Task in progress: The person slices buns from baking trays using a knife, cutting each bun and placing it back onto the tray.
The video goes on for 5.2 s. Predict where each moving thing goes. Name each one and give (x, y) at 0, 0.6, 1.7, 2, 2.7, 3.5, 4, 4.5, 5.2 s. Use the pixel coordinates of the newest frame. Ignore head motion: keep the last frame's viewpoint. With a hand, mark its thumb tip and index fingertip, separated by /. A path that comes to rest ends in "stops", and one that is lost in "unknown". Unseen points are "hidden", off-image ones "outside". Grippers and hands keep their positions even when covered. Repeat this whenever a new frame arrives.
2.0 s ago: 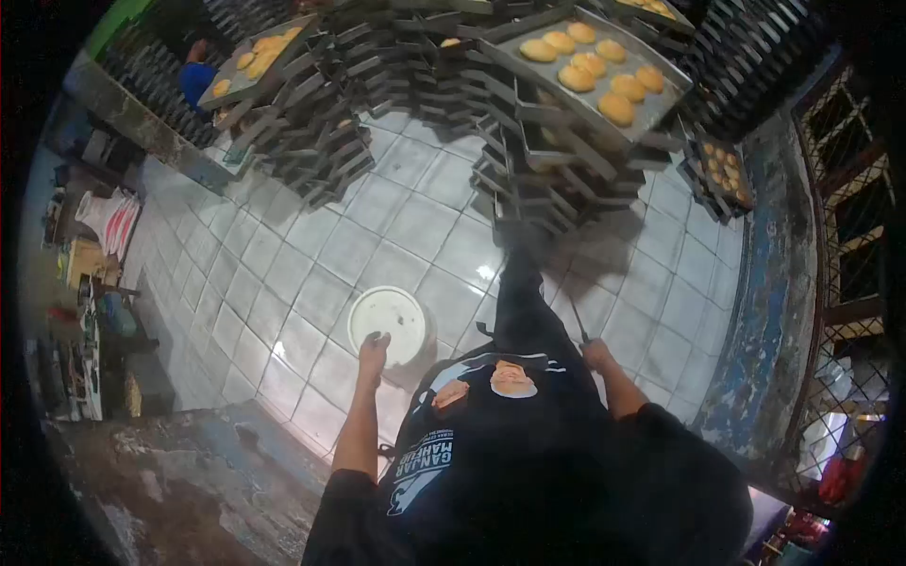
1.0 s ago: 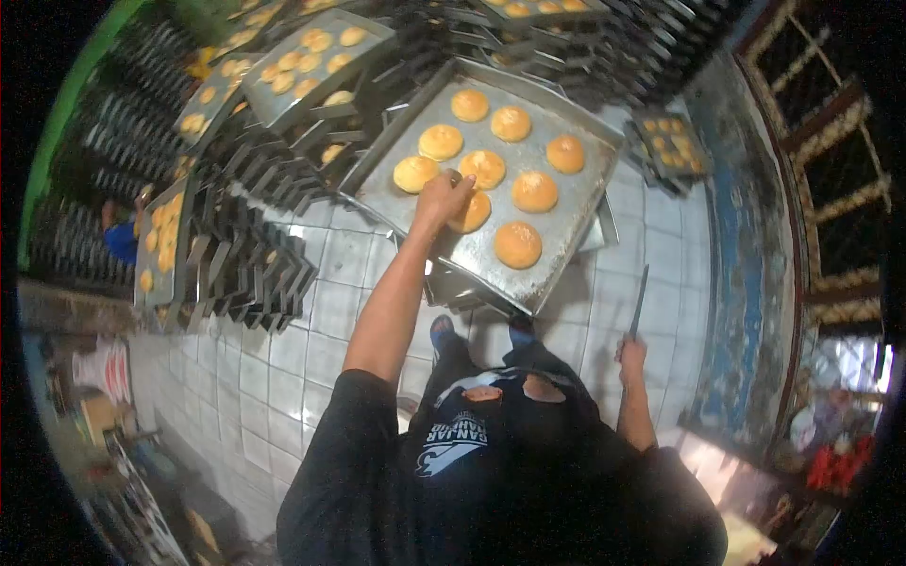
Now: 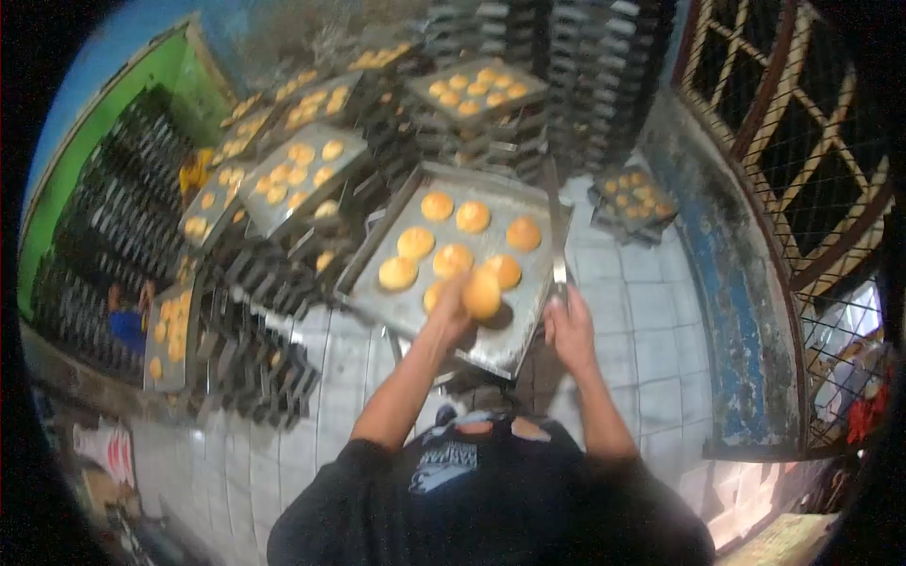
long knife with black handle: (556, 241) (479, 292) (469, 290) (472, 296) (480, 300) (505, 326) (509, 322) (503, 310) (561, 339)
round golden bun: (481, 294) (448, 267) (450, 273) (453, 275) (457, 284) (469, 303) (495, 316) (507, 315) (500, 313)
left hand: (468, 268)/(481, 271) (417, 242)/(442, 244) (423, 246)/(440, 248) (424, 250)/(442, 250) (437, 255)/(451, 255) (469, 273)/(468, 271) (500, 285)/(498, 284) (506, 282)/(505, 283) (448, 279)/(429, 279)
right hand: (555, 298)/(551, 289) (505, 349)/(510, 334) (494, 354)/(502, 331) (498, 359)/(504, 333) (507, 356)/(513, 329) (535, 364)/(533, 338) (538, 364)/(537, 343) (528, 354)/(529, 333) (577, 398)/(574, 388)

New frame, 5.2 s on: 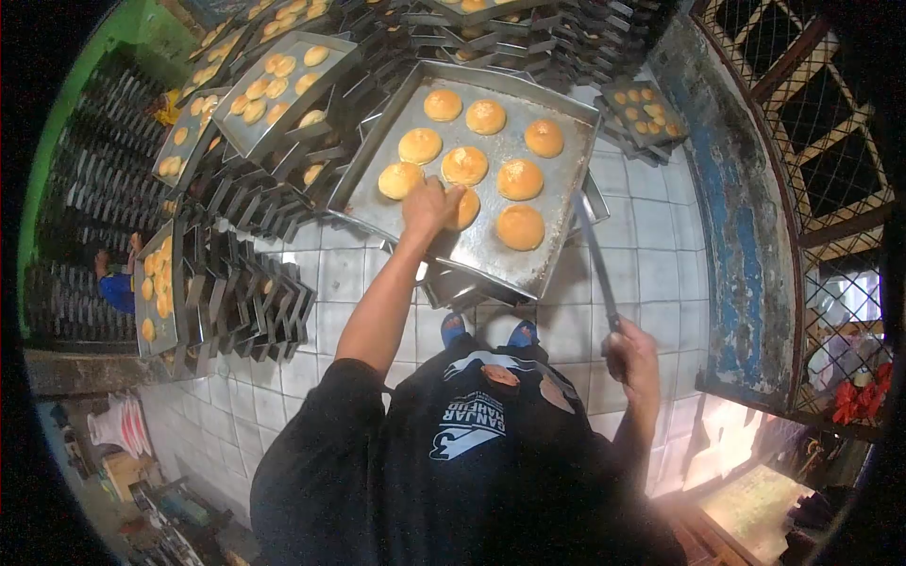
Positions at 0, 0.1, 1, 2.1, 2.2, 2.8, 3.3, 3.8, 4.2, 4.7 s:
long knife with black handle: (597, 265) (578, 252) (506, 221) (512, 236) (505, 242) (513, 225) (515, 250) (558, 256) (486, 233) (471, 213)
round golden bun: (460, 208) (461, 209) (463, 173) (478, 212) (467, 214) (504, 224) (485, 208) (464, 211) stops
round golden bun: (399, 180) (399, 180) (399, 180) (399, 180) (399, 180) (399, 180) (399, 180) (404, 180) (399, 175) (391, 237)
round golden bun: (419, 146) (419, 146) (419, 146) (419, 146) (419, 146) (419, 146) (419, 146) (419, 146) (419, 146) (385, 190)
left hand: (461, 188)/(437, 188) (471, 201)/(445, 198) (425, 149)/(455, 148) (464, 179)/(469, 174) (457, 181)/(461, 175) (501, 195)/(493, 180) (480, 177)/(472, 171) (396, 160)/(374, 161) (428, 176)/(399, 170) (377, 182)/(382, 172)
right hand: (615, 333)/(607, 320) (597, 324)/(589, 312) (535, 297)/(539, 260) (539, 286)/(541, 249) (545, 307)/(543, 271) (550, 288)/(545, 257) (552, 305)/(545, 274) (595, 327)/(587, 307) (533, 300)/(523, 275) (512, 269)/(500, 252)

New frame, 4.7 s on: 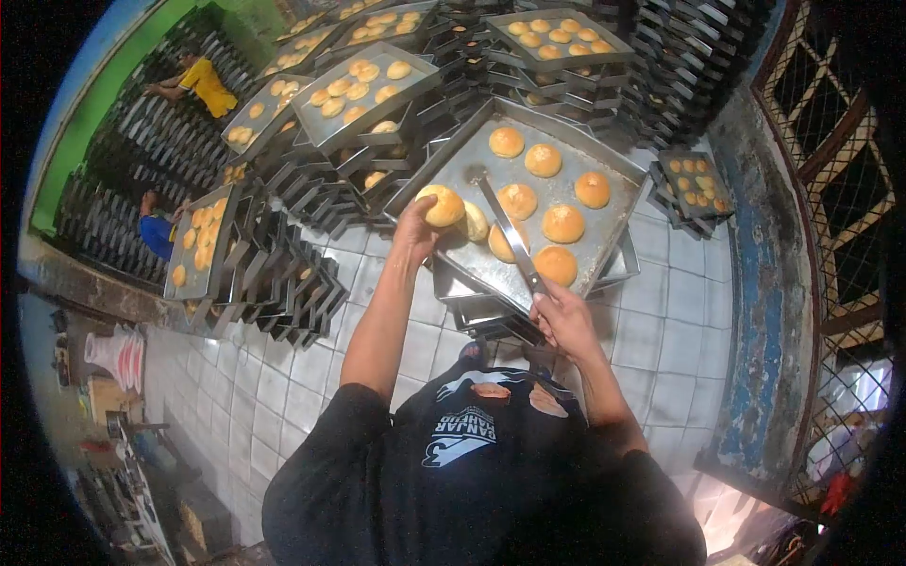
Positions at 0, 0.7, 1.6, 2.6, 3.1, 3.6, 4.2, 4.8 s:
long knife with black handle: (512, 241) (484, 243) (436, 245) (487, 234) (491, 253) (498, 270) (512, 256) (515, 268)
round golden bun: (440, 207) (412, 213) (393, 236) (454, 210) (456, 225) (460, 237) (502, 255) (498, 240)
left hand: (435, 196)/(440, 190) (396, 202)/(412, 195) (360, 222)/(388, 216) (429, 186)/(447, 187) (445, 195)/(448, 195) (449, 206)/(453, 198) (501, 224)/(501, 214) (490, 206)/(490, 207)
right hand: (538, 297)/(531, 281) (507, 298)/(503, 280) (468, 305)/(467, 280) (510, 293)/(513, 263) (524, 314)/(523, 292) (537, 327)/(531, 306) (540, 306)/(532, 285) (546, 316)/(536, 295)

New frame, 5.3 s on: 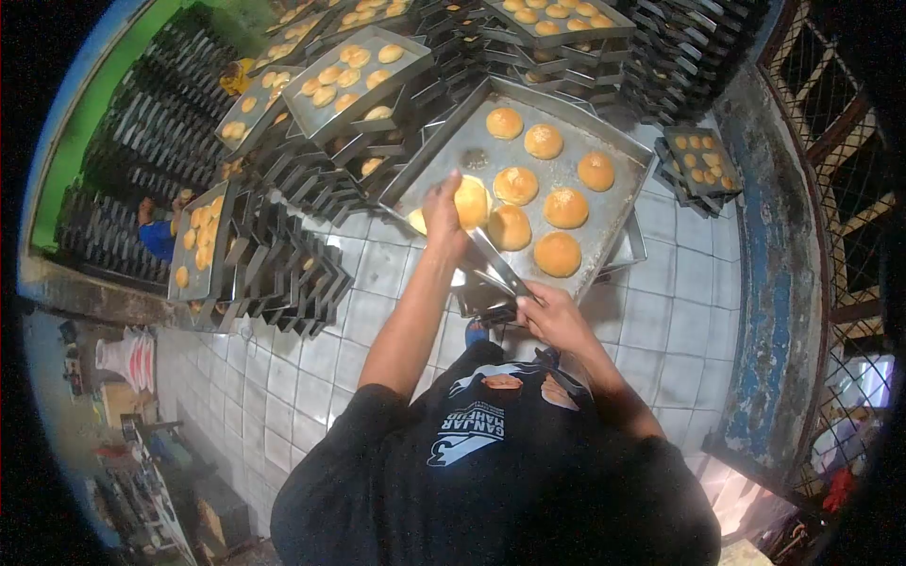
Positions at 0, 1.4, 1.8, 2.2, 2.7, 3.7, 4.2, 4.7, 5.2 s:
long knife with black handle: (488, 252) (530, 229) (536, 241) (514, 248) (494, 230) (505, 222) (499, 203) (497, 203) (491, 214)
round golden bun: (419, 221) (486, 193) (491, 197) (477, 197) (473, 208) (493, 228) (476, 208) (484, 201) (474, 202)
round golden bun: (470, 202) (453, 163) stops
left hand: (455, 171)/(458, 178) (448, 171)/(476, 165) (459, 169)/(482, 168) (445, 170)/(466, 166) (448, 177)/(467, 177) (478, 194)/(484, 193) (444, 194)/(469, 188) (456, 185)/(478, 181) (444, 178)/(464, 176)
right hand: (520, 302)/(511, 287) (551, 302)/(556, 271) (549, 321)/(555, 293) (531, 327)/(537, 300) (513, 310)/(520, 282) (529, 292)/(532, 266) (511, 264)/(508, 239) (516, 268)/(517, 243) (509, 266)/(513, 238)

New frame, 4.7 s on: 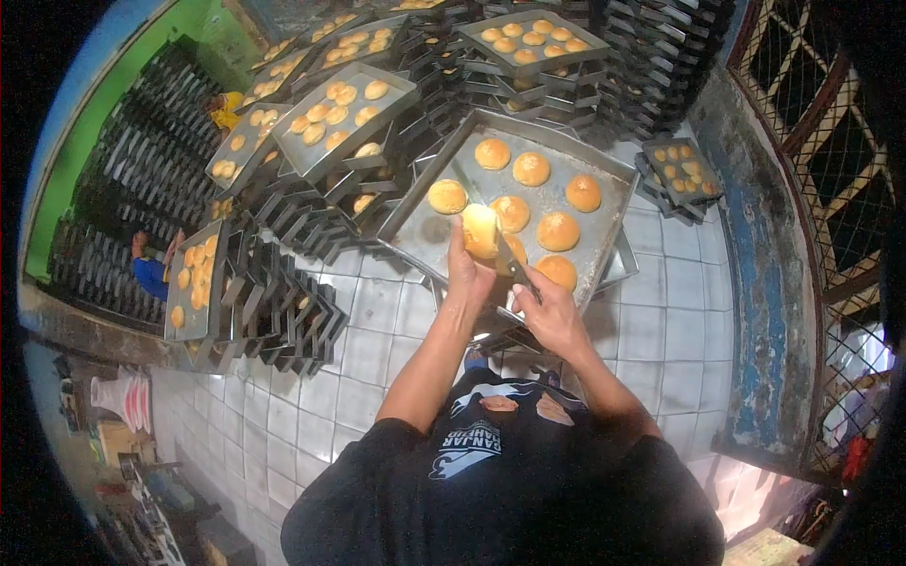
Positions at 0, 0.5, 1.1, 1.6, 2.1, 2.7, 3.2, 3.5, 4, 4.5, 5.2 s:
long knife with black handle: (497, 232) (492, 243) (485, 261) (469, 250) (493, 291) (583, 269) (590, 266) (576, 247) (507, 247) (512, 237) (502, 254)
round golden bun: (512, 252) (512, 252) (512, 252) (512, 252) (512, 252) (523, 303) stops
round golden bun: (481, 231) (471, 233) (465, 234) (467, 239) (429, 226) (416, 229) stops
round golden bun: (510, 214) (510, 214) (510, 214) (510, 214) (510, 214) (510, 214) (510, 216) (514, 210) (470, 211) (491, 225) (473, 228)
left hand: (455, 217)/(475, 212) (442, 211)/(461, 208) (433, 214)/(450, 209) (434, 223)/(454, 221) (400, 203)/(409, 208) (521, 271)/(501, 267) (518, 215)/(495, 207) (514, 202)/(511, 191) (439, 185)/(467, 190) (464, 189)/(485, 200) (444, 196)/(465, 200)
right hand: (519, 292)/(518, 269) (513, 290)/(514, 264) (514, 318)/(513, 295) (495, 296)/(495, 277) (532, 339)/(528, 321) (600, 338)/(596, 321) (604, 335)/(599, 317) (586, 318)/(584, 297) (536, 316)/(538, 289) (538, 303)/(542, 278) (530, 316)/(532, 288)

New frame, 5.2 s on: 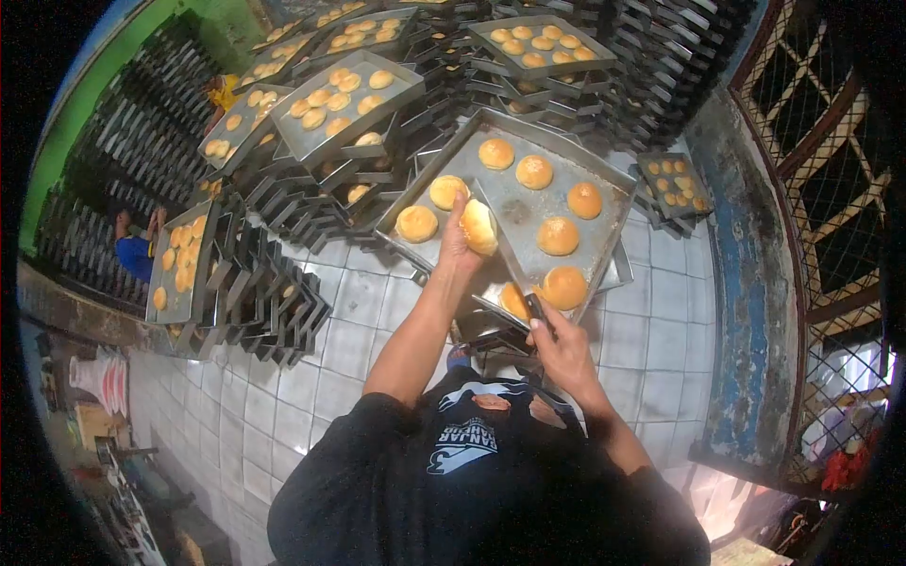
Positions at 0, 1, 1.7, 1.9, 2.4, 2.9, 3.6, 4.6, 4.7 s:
long knife with black handle: (510, 255) (514, 262) (505, 241) (504, 257) (490, 238) (510, 304) (622, 299) (536, 255) (538, 249)
round golden bun: (478, 226) (481, 233) (489, 232) (486, 233) (495, 239) (458, 240) (455, 250) stops
round golden bun: (558, 236) (558, 236) (558, 236) (558, 236) (558, 236) (558, 236) (567, 243) (503, 216) (508, 220)
left hand: (451, 192)/(473, 198) (467, 204)/(476, 205) (481, 202)/(485, 207) (478, 203)/(482, 207) (483, 208)/(491, 214) (445, 204)/(446, 208) (578, 257)/(561, 228) (476, 186)/(502, 192) (483, 187)/(508, 195)
right hand: (534, 318)/(537, 290) (538, 315)/(534, 293) (524, 286)/(523, 268) (529, 313)/(525, 298) (512, 286)/(507, 271) (558, 358)/(546, 340) (627, 358)/(620, 341) (559, 328)/(564, 302) (558, 325)/(564, 299)

